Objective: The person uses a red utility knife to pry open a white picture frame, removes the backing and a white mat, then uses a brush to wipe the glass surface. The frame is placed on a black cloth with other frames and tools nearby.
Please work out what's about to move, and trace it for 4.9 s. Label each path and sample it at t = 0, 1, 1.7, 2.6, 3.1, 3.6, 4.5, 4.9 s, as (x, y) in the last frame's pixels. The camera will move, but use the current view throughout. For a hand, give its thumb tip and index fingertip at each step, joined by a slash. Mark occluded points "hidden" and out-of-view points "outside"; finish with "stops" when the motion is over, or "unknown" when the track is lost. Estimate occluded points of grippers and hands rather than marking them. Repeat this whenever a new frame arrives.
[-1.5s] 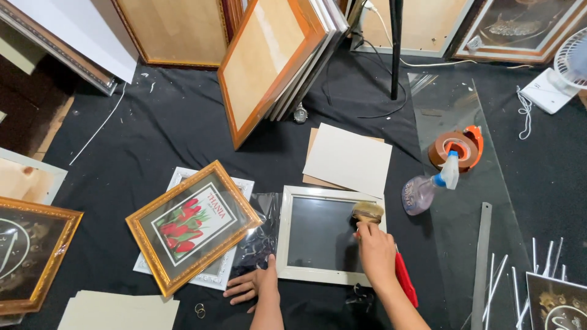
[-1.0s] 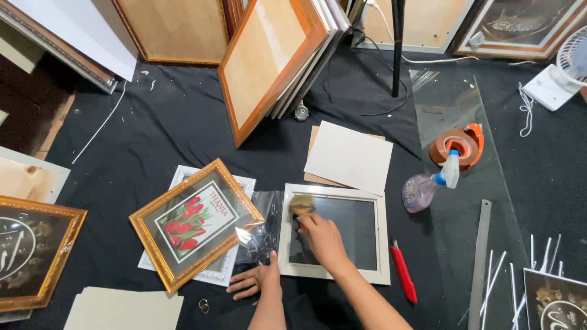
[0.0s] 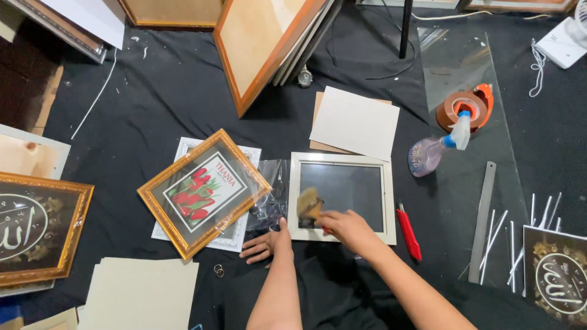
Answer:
red-handled paintbrush: (314, 210) (333, 221) (393, 219) (399, 228) (326, 220) (360, 190) (329, 177) (317, 234)
right hand: (325, 232)/(319, 226) (345, 218)/(342, 212) (401, 209)/(401, 207) (409, 210)/(411, 212) (338, 216)/(337, 212) (363, 197)/(362, 192) (321, 191)/(321, 186) (328, 232)/(322, 229)

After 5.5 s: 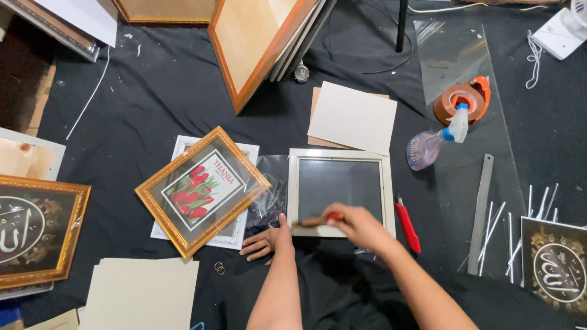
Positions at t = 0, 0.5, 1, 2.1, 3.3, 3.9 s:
red-handled paintbrush: (315, 222) (328, 223) (348, 222) (372, 208) (350, 183) (313, 224)
right hand: (329, 221)/(323, 214) (343, 227)/(337, 217) (356, 225)/(350, 219) (377, 220)/(372, 217) (342, 201)/(338, 197) (318, 215)/(320, 211)

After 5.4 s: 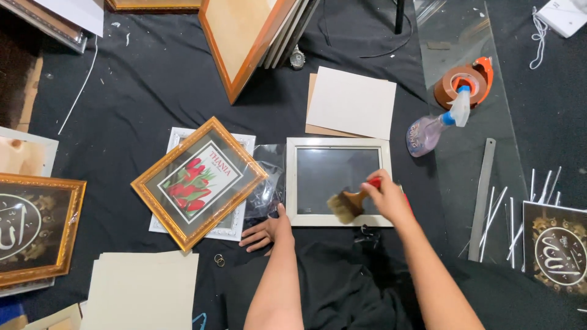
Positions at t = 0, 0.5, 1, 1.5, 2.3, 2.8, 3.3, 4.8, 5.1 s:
red-handled paintbrush: (354, 200) (337, 199) (313, 197) (316, 184) (363, 154) (354, 156) (385, 165) (313, 199) (309, 160)
right hand: (364, 186)/(368, 181) (345, 191)/(346, 185) (325, 188)/(329, 182) (334, 175)/(338, 172) (377, 145)/(380, 147) (378, 149)/(381, 151) (384, 164)/(388, 167) (319, 182)/(324, 180) (318, 139)/(322, 142)

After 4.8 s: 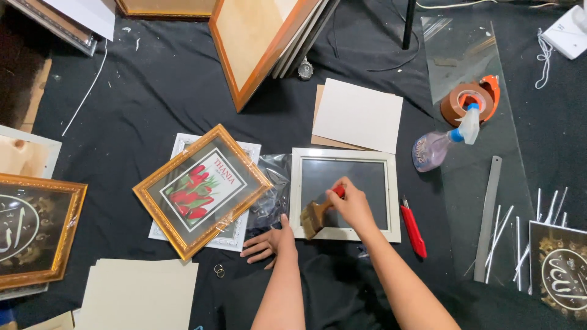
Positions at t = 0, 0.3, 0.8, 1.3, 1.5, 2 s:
red-handled paintbrush: (320, 211) (317, 170) (372, 153) (306, 156) (328, 152) (322, 172)
right hand: (327, 194)/(332, 192) (327, 150)/(331, 153) (372, 157)/(375, 157) (311, 160)/(312, 158) (326, 154)/(327, 154) (325, 182)/(324, 177)

